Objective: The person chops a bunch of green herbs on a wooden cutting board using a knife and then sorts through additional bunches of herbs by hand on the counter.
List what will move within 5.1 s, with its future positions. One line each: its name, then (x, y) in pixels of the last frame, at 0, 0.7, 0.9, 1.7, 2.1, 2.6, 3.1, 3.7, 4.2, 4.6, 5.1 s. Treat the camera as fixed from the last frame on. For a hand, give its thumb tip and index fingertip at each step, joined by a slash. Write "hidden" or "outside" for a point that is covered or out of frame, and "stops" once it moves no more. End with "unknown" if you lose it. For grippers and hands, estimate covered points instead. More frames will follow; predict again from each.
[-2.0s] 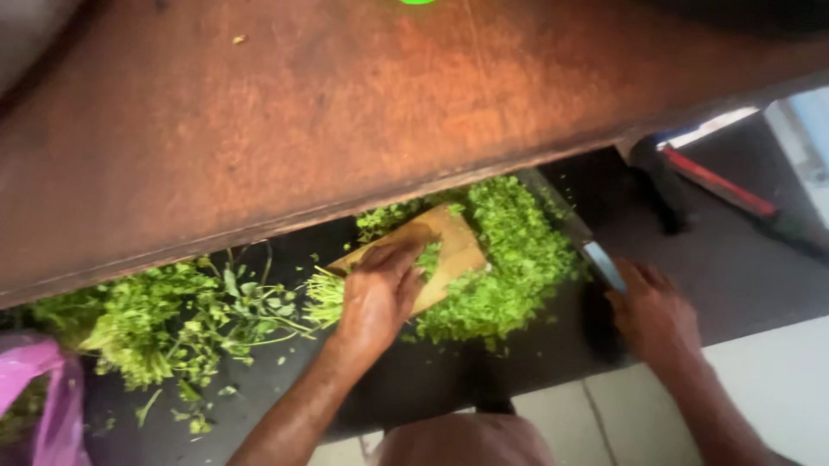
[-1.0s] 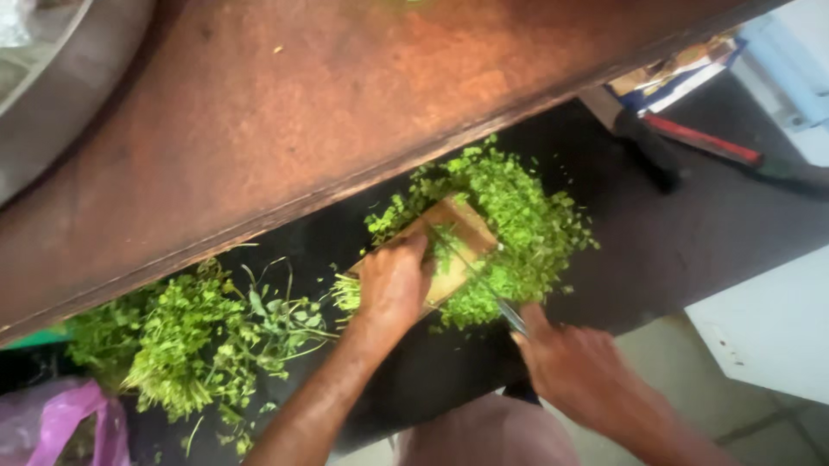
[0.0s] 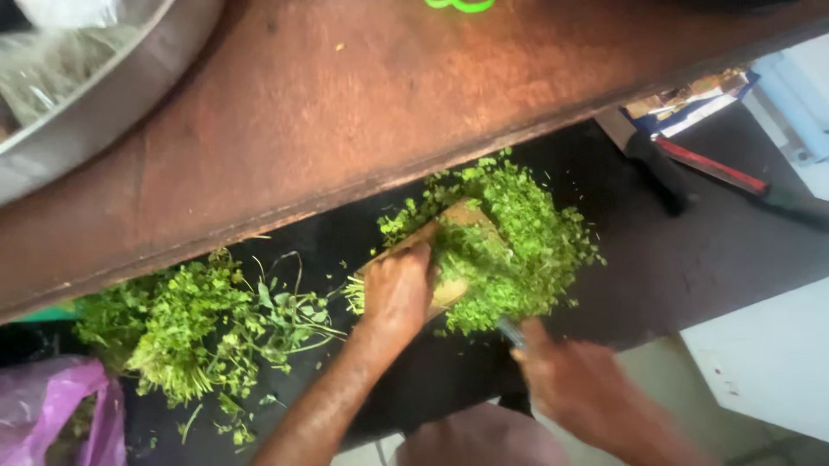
knife with light blue handle: (488, 299) (483, 310) (459, 290) (462, 308) (436, 304) (417, 293) (427, 317) (415, 307) (403, 324) (354, 352) (409, 330)
small bunch of coriander stems: (389, 280) (390, 281) (390, 286) (388, 282) (387, 287) (383, 293) (381, 296) (379, 301) (367, 304) (312, 332) (286, 355)
left hand: (427, 267)/(430, 236) (416, 278)/(423, 262) (426, 279)/(421, 266) (416, 277)/(413, 251) (421, 290)/(410, 276) (415, 295)/(407, 280) (407, 295)/(403, 280) (406, 298)/(396, 281) (383, 295)/(372, 287) (314, 309)/(303, 299) (280, 335)/(273, 332)
right hand: (522, 358)/(523, 328) (530, 355)/(533, 326) (500, 339)/(499, 303) (524, 356)/(527, 326) (484, 346)/(493, 328) (470, 332)/(474, 307) (492, 365)/(496, 334) (497, 345)/(503, 323) (495, 357)/(499, 350) (506, 357)/(504, 334) (539, 347)/(545, 336)

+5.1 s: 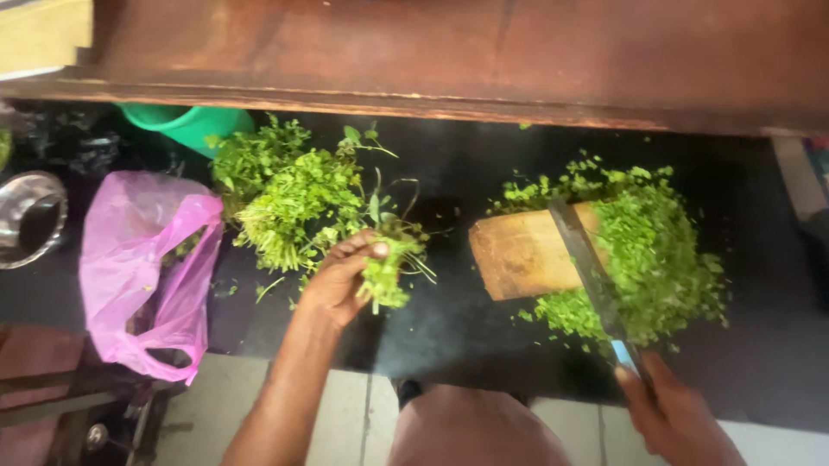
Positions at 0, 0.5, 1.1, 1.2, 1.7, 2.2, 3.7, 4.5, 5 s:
knife with light blue handle: (602, 300) (595, 303) (550, 369) stops
small bunch of coriander stems: (386, 272) (334, 270) (287, 289) stops
leafy bunch of coriander: (291, 207) (291, 207) (310, 203) (311, 202) (281, 191) (308, 211) (325, 255) (372, 295) (391, 286)
left hand: (385, 251)/(380, 246) (337, 264)/(322, 250) (264, 210)/(270, 193) (259, 211)/(263, 201) (254, 230)/(273, 232) (307, 275)/(305, 244) (304, 306)/(317, 287) (363, 307)/(338, 278) (366, 317)/(355, 286)
right hand: (617, 376)/(624, 369) (638, 373)/(648, 374) (630, 360)/(649, 346) (630, 366)/(651, 349) (374, 278)/(381, 236) (349, 241)/(344, 191) (327, 273)/(329, 196) (334, 208)/(324, 145) (401, 287)/(402, 233)

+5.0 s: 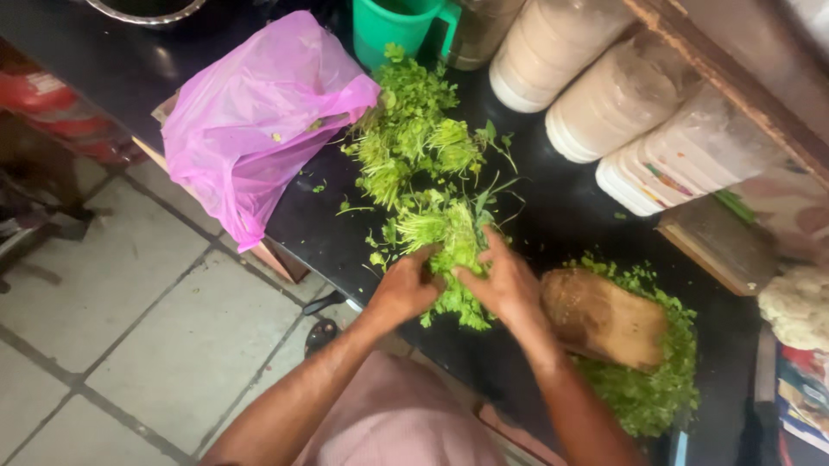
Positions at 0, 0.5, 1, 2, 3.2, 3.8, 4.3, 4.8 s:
leafy bunch of coriander: (459, 265) (480, 243) (475, 201) (472, 207) (485, 209) (484, 207) (484, 212) (478, 215)
left hand: (440, 281)/(433, 248) (408, 214)/(419, 223) (458, 255)/(460, 247) (448, 254)/(456, 245) (450, 250)/(474, 240) (460, 257)/(476, 237) (437, 254)/(441, 257) (437, 257)/(463, 249)
right hand: (466, 271)/(491, 229) (521, 240)/(527, 186) (481, 263)/(503, 213) (515, 259)/(523, 212) (512, 257)/(519, 231) (513, 242)/(548, 196) (535, 216)/(602, 147) (537, 218)/(603, 158)

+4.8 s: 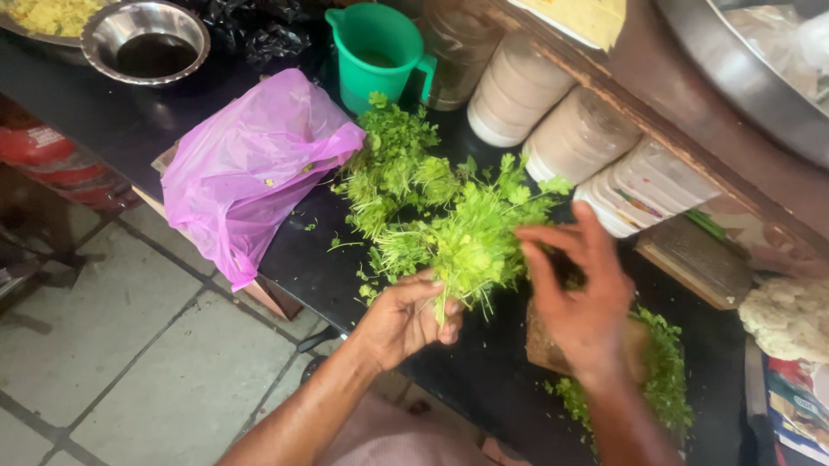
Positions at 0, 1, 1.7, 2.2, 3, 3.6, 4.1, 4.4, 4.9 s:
leafy bunch of coriander: (477, 243) (454, 249) (408, 227) (434, 253) (434, 249) (406, 235) (418, 231) (424, 235) (425, 237)
left hand: (438, 282)/(463, 275) (423, 268)/(423, 285) (364, 264)/(384, 275) (398, 299)/(396, 270) (389, 292)/(389, 257) (382, 288)/(387, 264) (410, 283)/(416, 264) (414, 289)/(408, 272) (414, 287)/(422, 268)
right hand: (531, 246)/(587, 193) (522, 233)/(563, 167) (525, 241)/(533, 203) (520, 225)/(535, 167) (525, 241)/(558, 174) (526, 228)/(537, 187) (493, 252)/(553, 195) (461, 247)/(493, 189) (474, 239)/(508, 175)

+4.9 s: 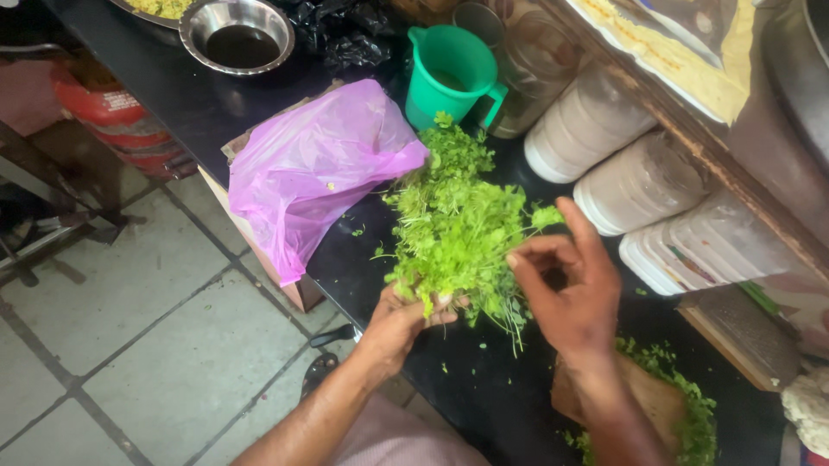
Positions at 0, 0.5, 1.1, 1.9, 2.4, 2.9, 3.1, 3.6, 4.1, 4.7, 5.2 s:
leafy bunch of coriander: (460, 249) (440, 241) (436, 230) (452, 242) (446, 240) (423, 233) (433, 230) (455, 251) (466, 269) (467, 274) (469, 276)
left hand: (444, 296)/(452, 278) (422, 288)/(431, 279) (413, 271)/(433, 268) (430, 282)/(452, 277) (431, 282)/(447, 277) (404, 273)/(417, 272) (419, 277)/(434, 272) (433, 290)/(432, 270) (433, 294)/(438, 271) (451, 299)/(454, 267) (445, 277)/(424, 248)
right hand: (515, 259)/(560, 201) (626, 233)/(700, 194) (559, 259)/(574, 216) (514, 234)/(534, 186) (546, 236)/(580, 191) (648, 227)/(653, 204) (576, 250)/(579, 222) (463, 346)/(473, 346) (458, 354)/(477, 336) (461, 370)/(456, 350) (615, 296)/(673, 259)

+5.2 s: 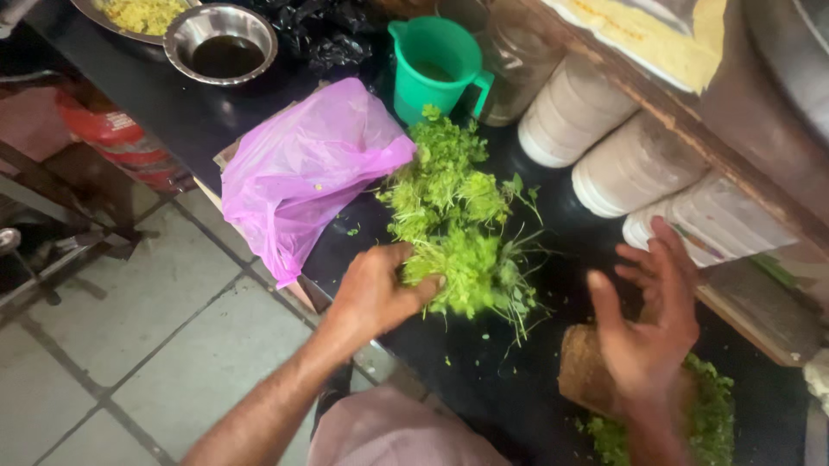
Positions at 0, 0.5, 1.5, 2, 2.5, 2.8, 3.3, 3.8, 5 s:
knife with light blue handle: hidden outside outside outside outside outside outside outside (751, 404)
leafy bunch of coriander: (456, 272) (483, 293) (507, 307) (531, 310) (542, 332) (492, 326) (400, 314) (294, 300) (657, 329)
left hand: (431, 275)/(409, 249) (479, 289)/(471, 289) (477, 315)/(473, 296) (526, 340)/(525, 326) (530, 359)/(535, 291) (426, 332)/(422, 284) (305, 335)/(295, 299) (290, 307)/(282, 273) (663, 336)/(674, 328)
right hand: (599, 274)/(652, 228) (477, 322)/(475, 273) (506, 339)/(500, 318) (564, 262)/(557, 251) (601, 276)/(574, 309) (621, 277)/(578, 284) (582, 266)/(544, 257) (410, 273)/(400, 242) (669, 440)/(681, 429)

